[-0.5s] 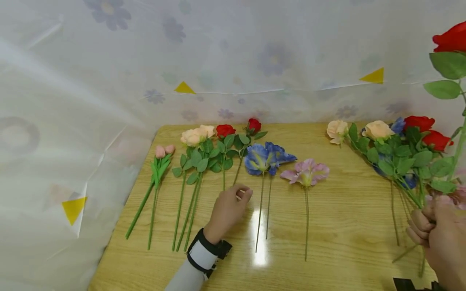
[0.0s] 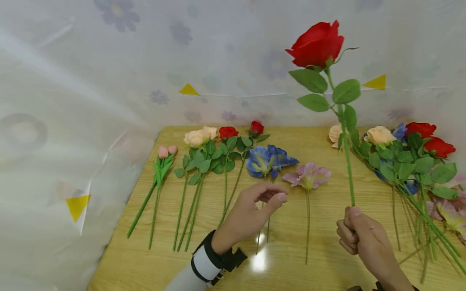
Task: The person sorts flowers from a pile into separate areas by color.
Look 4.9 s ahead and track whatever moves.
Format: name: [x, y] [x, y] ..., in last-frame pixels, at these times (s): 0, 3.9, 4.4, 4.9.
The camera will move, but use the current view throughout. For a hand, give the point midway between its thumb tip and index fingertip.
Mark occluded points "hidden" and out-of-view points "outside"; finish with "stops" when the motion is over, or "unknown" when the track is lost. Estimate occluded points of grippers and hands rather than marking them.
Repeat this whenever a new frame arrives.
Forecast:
red rose: [339, 109] [240, 165] stops
large peach rose: [403, 176] [430, 138] [441, 126] [313, 125]
left hand: [288, 194] [235, 191] [238, 185] [281, 202]
right hand: [359, 225] [444, 236] [428, 242] [341, 234]

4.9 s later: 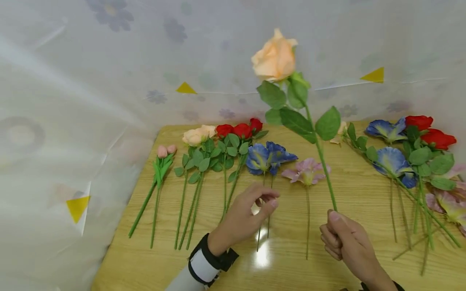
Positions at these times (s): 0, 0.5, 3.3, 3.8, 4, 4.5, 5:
large peach rose: [309, 121] [254, 124] [200, 172] [200, 171] [200, 170] [201, 171] [203, 172]
red rose: [420, 158] [420, 158] hidden hidden hidden [458, 108] [393, 110]
left hand: [280, 199] [305, 206] [194, 203] [193, 204] [194, 205] [196, 205] [200, 201]
right hand: [340, 229] [298, 231] unknown

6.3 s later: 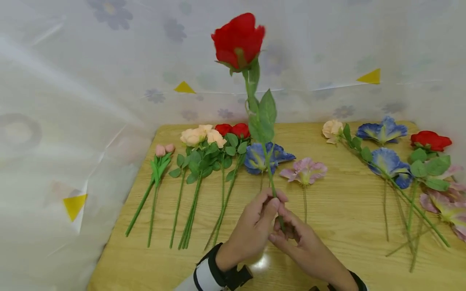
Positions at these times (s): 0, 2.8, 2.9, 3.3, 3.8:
red rose: [258, 121] [234, 159] [235, 158] [239, 159] [247, 166]
small peach rose: [363, 154] [414, 132] [416, 127] [431, 117] [370, 104]
left hand: [285, 203] [229, 199] [229, 199] [230, 198] [244, 187]
right hand: [275, 226] [452, 218] [451, 219] [442, 222] [386, 216]

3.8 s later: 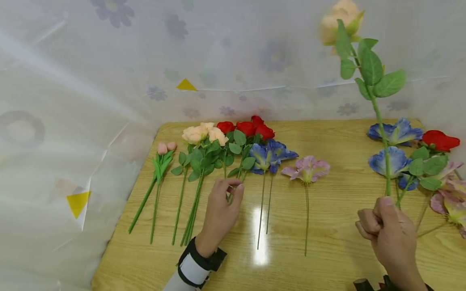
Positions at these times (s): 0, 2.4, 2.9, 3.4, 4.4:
small peach rose: [374, 101] [196, 160] stops
pink iris: [443, 181] hidden hidden [463, 141] [291, 143]
left hand: [246, 185] [193, 201] [196, 205] [197, 198] [308, 202]

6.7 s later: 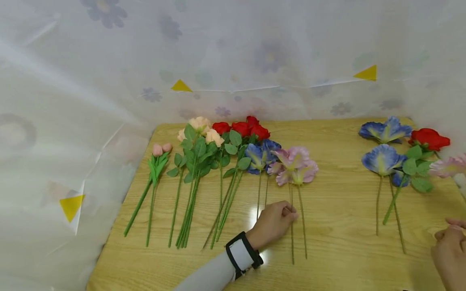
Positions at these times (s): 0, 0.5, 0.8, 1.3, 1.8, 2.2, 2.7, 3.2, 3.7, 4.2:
pink iris: [457, 178] [384, 170] [343, 166] [292, 180] [279, 162] [289, 164] [294, 179] [302, 183] [329, 206] [329, 206]
red rose: [416, 164] [416, 164] [416, 164] [416, 164] [416, 164] [416, 164] [413, 165] [420, 165] [439, 133] [387, 115]
left hand: [300, 214] [301, 212] [292, 206] [310, 206] [287, 190] [293, 193] [297, 198] [305, 212] [303, 210] [303, 197]
right hand: [456, 223] [376, 205] [340, 205] [300, 223] [357, 200] [393, 221] [394, 234] [413, 218] [421, 211] [377, 209]

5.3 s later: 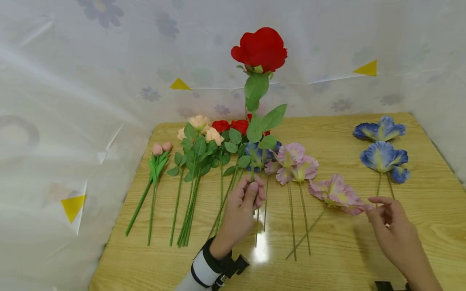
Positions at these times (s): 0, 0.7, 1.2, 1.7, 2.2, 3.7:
red rose: [255, 113] [220, 149] [222, 159] [222, 163] stops
blue iris: [380, 139] hidden hidden [456, 125] [421, 81] [265, 85]
left hand: [263, 184] [224, 194] [223, 197] [221, 198] [237, 189] [287, 195]

